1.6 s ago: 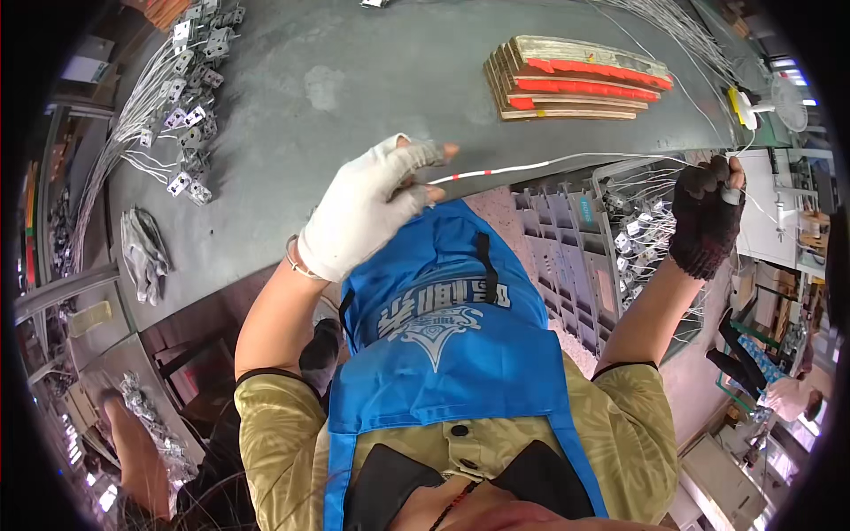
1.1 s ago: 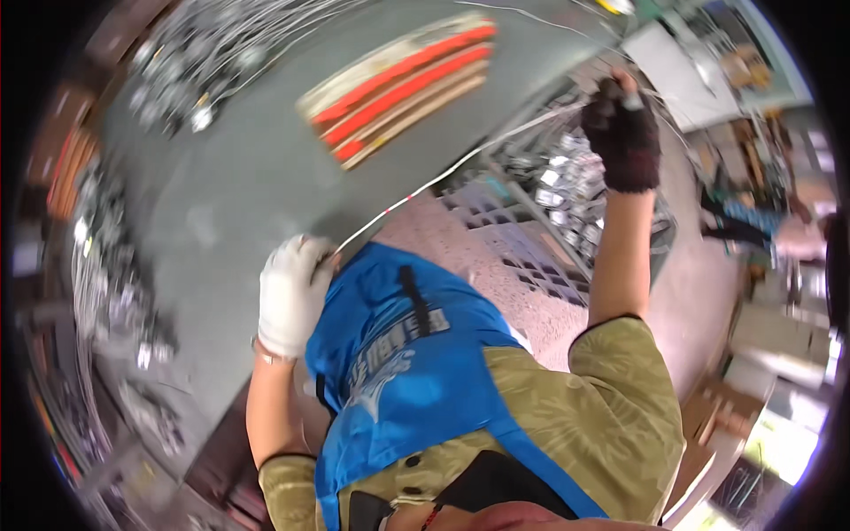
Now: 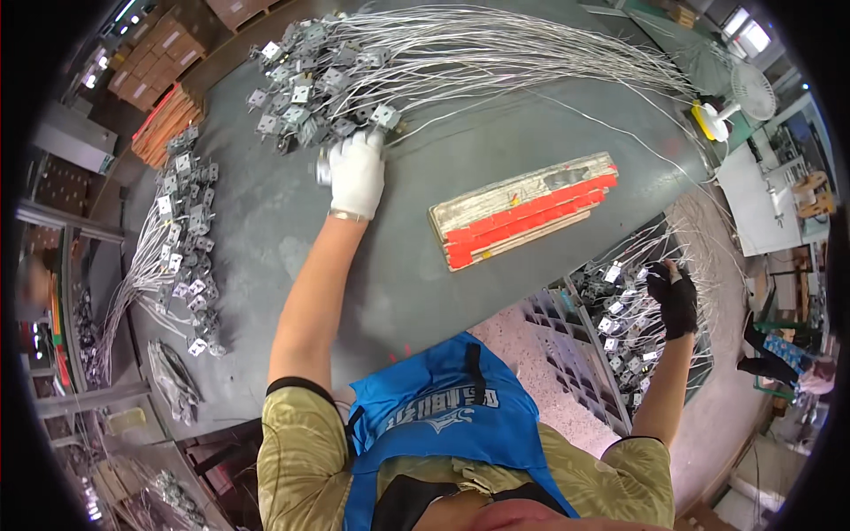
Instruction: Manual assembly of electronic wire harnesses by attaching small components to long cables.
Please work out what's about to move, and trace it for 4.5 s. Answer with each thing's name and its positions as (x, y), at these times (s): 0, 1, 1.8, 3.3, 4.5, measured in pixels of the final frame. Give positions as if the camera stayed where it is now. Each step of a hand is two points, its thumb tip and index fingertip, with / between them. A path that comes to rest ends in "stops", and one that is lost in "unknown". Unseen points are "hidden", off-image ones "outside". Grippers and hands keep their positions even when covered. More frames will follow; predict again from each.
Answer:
thin silver cable with metal thermostat: (458, 110) (249, 289) (517, 272) (507, 300) (476, 317)
left hand: (381, 151)/(376, 137) (176, 451)/(167, 445) (371, 346)/(363, 342) (388, 361)/(382, 358) (385, 363)/(383, 363)
right hand: (673, 263)/(661, 260) (370, 157)/(354, 161) (630, 205)/(640, 197) (676, 179)/(675, 172) (509, 266)/(498, 275)

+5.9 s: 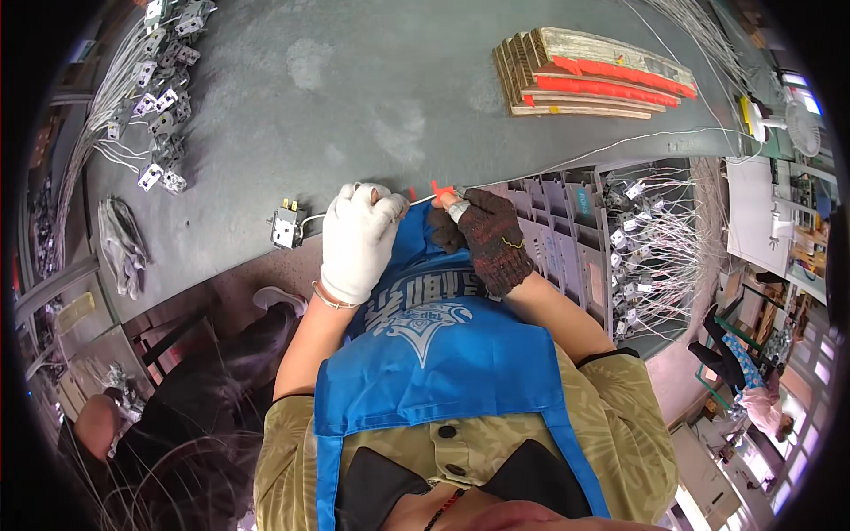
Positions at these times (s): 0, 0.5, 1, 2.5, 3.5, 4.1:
thin silver cable with metal thermostat: (531, 175) (531, 175) (529, 175) (526, 176) (555, 202) (571, 184)
small red tape strip: (437, 190) (436, 188) (436, 187) (437, 187) (695, 165) (735, 166)
small red tape strip: hidden hidden hidden (415, 195) (421, 201) (465, 187)
left hand: (396, 212)/(400, 205) (395, 214)/(400, 206) (394, 212)/(401, 204) (395, 211)/(402, 200) (408, 206)/(417, 194) (419, 200)/(450, 164)
right hand: (447, 196)/(434, 207) (441, 197)/(436, 205) (441, 201)/(434, 206) (420, 205)/(410, 219) (698, 177)/(682, 156) (734, 178)/(724, 156)

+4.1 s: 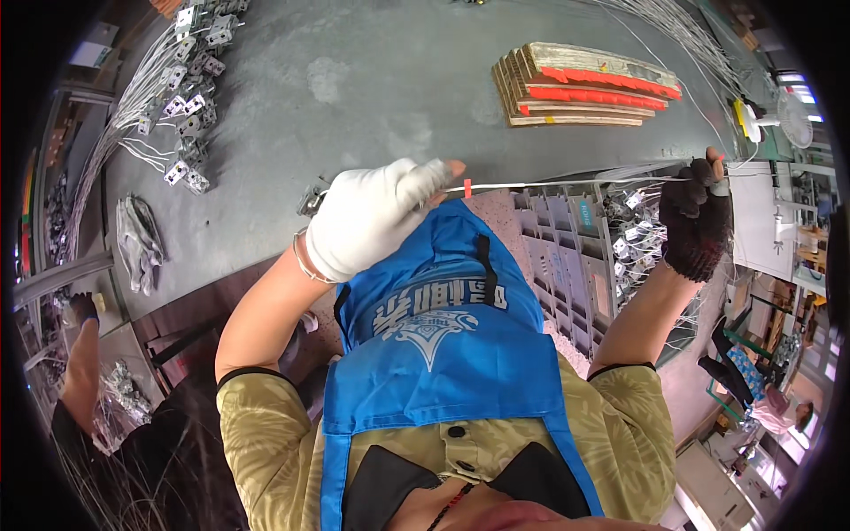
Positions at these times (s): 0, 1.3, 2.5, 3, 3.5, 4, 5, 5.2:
thin silver cable with metal thermostat: (564, 183) (581, 244) (594, 202) (578, 191) hidden hidden hidden hidden
thin silver cable with metal thermostat: hidden hidden hidden hidden hidden hidden (476, 38) (369, 102)
small red tape strip: (721, 157) (807, 184) hidden hidden hidden hidden (607, 132) (451, 39)
small red tape strip: (467, 189) (489, 247) (500, 205) (472, 192) hidden hidden hidden hidden
left hand: (426, 201)/(454, 167) (461, 255)/(486, 236) (450, 219)/(488, 201) (434, 199)/(444, 189) (626, 231)/(640, 217) (458, 73)/(469, 60) (250, 164)/(243, 161) (188, 294)/(186, 293)
right hand: (722, 169)/(709, 149) (807, 194)/(790, 165) (775, 233)/(769, 214) (756, 216)/(749, 216) (771, 255)/(771, 251) (663, 271)/(665, 259) (625, 159)/(581, 136) (473, 31)/(433, 36)

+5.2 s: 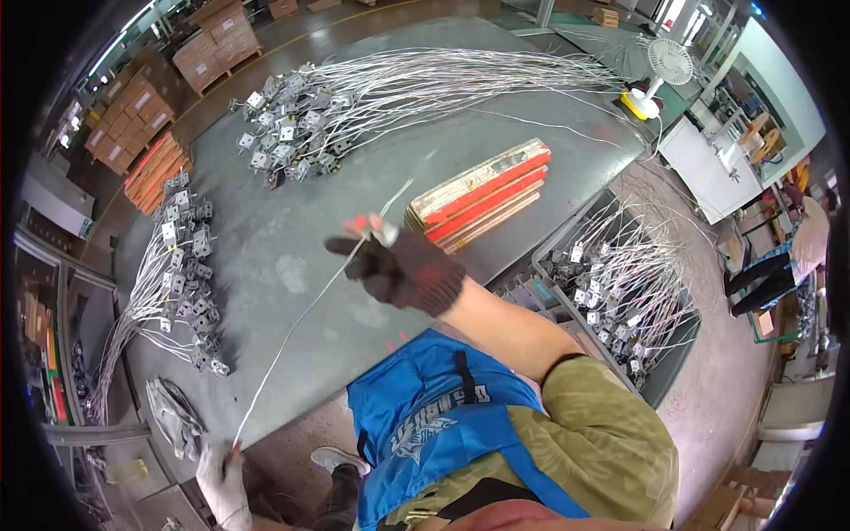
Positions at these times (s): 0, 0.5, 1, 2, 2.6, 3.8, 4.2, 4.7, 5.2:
thin silver cable with metal thermostat: (325, 288) (393, 231) (501, 239) (507, 243) (483, 278) (462, 291) stops
small red tape strip: (360, 223) (535, 161) (598, 174) hidden hidden hidden hidden hidden hidden
small red tape strip: hidden hidden hidden hidden hidden (440, 338) (406, 336) stops
left hand: (233, 453)/(231, 452) (214, 379)/(207, 371) (345, 340)/(341, 336) (371, 337)/(371, 330) (377, 353)/(373, 350) (388, 359)/(383, 357) stops
right hand: (368, 215)/(347, 225) (555, 184)/(496, 179) (575, 176)/(575, 174) (568, 186)/(577, 187) (578, 192)/(583, 189) (455, 332)/(451, 336) (412, 343)/(408, 354) (411, 344)/(410, 355) (407, 361)/(406, 372)

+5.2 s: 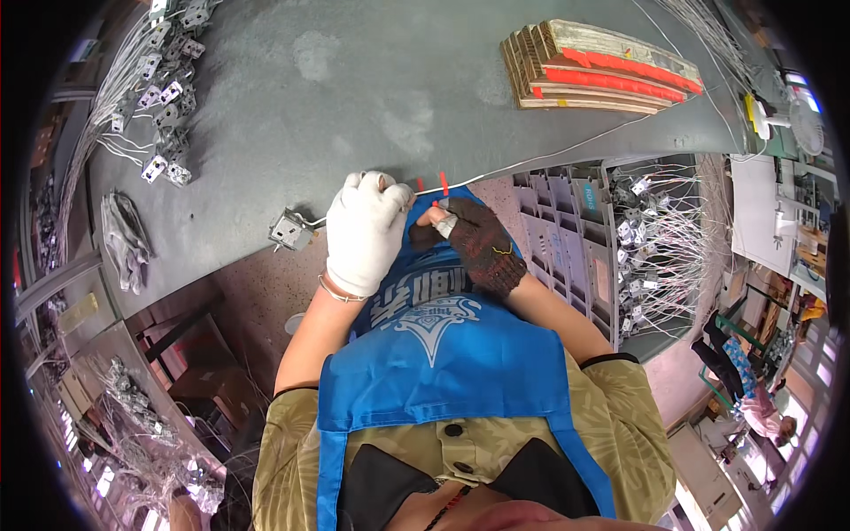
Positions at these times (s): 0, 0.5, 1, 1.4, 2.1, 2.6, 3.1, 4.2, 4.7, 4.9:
thin silver cable with metal thermostat: (534, 159) (534, 159) (535, 161) (540, 198) (584, 196) (643, 138) (643, 144) (670, 194) hidden hidden
small red tape strip: (444, 183) (444, 183) (444, 183) (453, 211) (479, 196) (482, 118) (496, 121) hidden hidden hidden
small red tape strip: (436, 204) (423, 186) (421, 186) (424, 212) hidden hidden hidden hidden hidden hidden
left hand: (402, 202)/(405, 200) (398, 205)/(406, 196) (400, 204)/(408, 190) (408, 220)/(422, 210) (436, 205)/(458, 187) (458, 149)/(478, 131) (453, 140)/(494, 126) (480, 152)/(471, 148) (612, 258)/(638, 246) (533, 200)/(553, 185)
right hand: (431, 212)/(421, 224) (424, 201)/(410, 211) (426, 202)/(414, 227) (667, 173)/(649, 148) (712, 190)/(703, 165) (792, 262)/(789, 239) (786, 249)/(785, 227) (759, 250)/(752, 231) (709, 284)/(709, 274) (666, 276)/(662, 273)

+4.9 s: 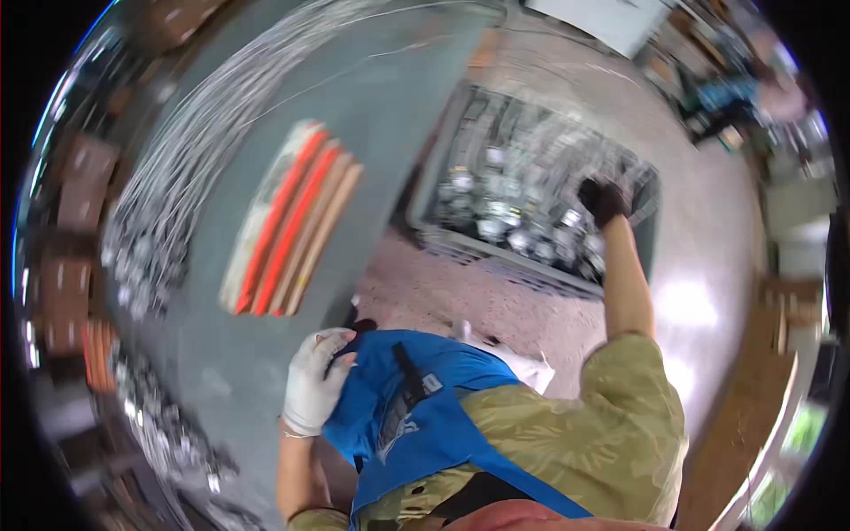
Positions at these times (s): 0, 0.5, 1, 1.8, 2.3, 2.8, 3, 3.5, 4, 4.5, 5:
thin silver cable with metal thermostat: hidden (227, 156) (260, 169) (213, 410) (344, 278) (355, 263) (364, 261) (374, 283) (374, 282) (346, 330) (344, 330)
left hand: (351, 356)/(349, 335) (207, 254)/(200, 241) (239, 268)/(238, 266) outside (286, 444)/(276, 434) (293, 419)/(285, 414) (309, 410)/(302, 412) (323, 408)/(316, 410) stops
right hand: (591, 172)/(588, 174) (547, 120)/(538, 125) (522, 136)/(518, 138) (189, 307)/(187, 319) (383, 111)/(388, 91) (407, 118)/(426, 109) (412, 107)/(433, 102) (429, 93)/(444, 89) (433, 90)/(444, 80) (338, 263)/(346, 263) (288, 311)/(300, 313)

